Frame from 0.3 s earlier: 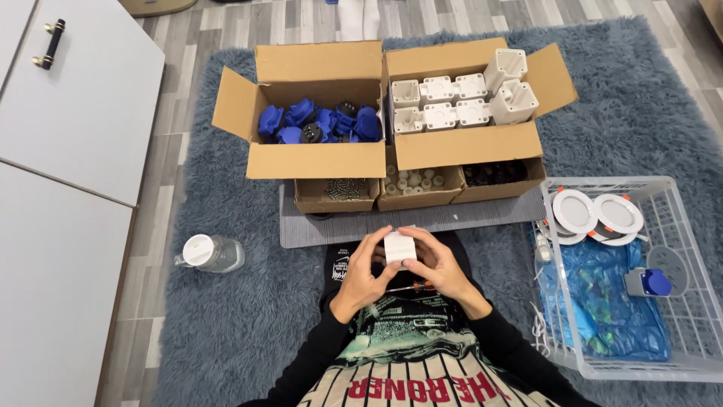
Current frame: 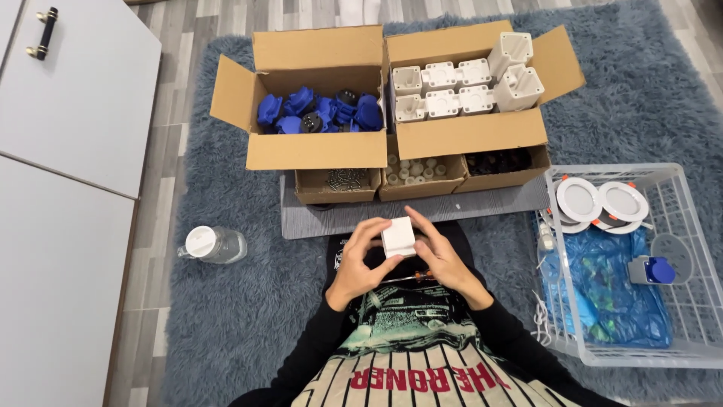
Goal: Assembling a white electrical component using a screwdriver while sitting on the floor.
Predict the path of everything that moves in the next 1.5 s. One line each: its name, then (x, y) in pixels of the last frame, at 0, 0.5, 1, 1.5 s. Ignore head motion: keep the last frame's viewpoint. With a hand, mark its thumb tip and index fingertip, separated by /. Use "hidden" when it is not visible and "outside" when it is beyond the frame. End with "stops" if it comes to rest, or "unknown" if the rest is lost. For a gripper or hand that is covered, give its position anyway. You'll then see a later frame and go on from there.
left hand: (402, 258)/(391, 221) (383, 245)/(386, 222) (393, 257)/(386, 225) (394, 260)/(385, 226)
right hand: (413, 242)/(405, 210) (398, 264)/(394, 232) (408, 254)/(403, 224) (405, 255)/(405, 220)

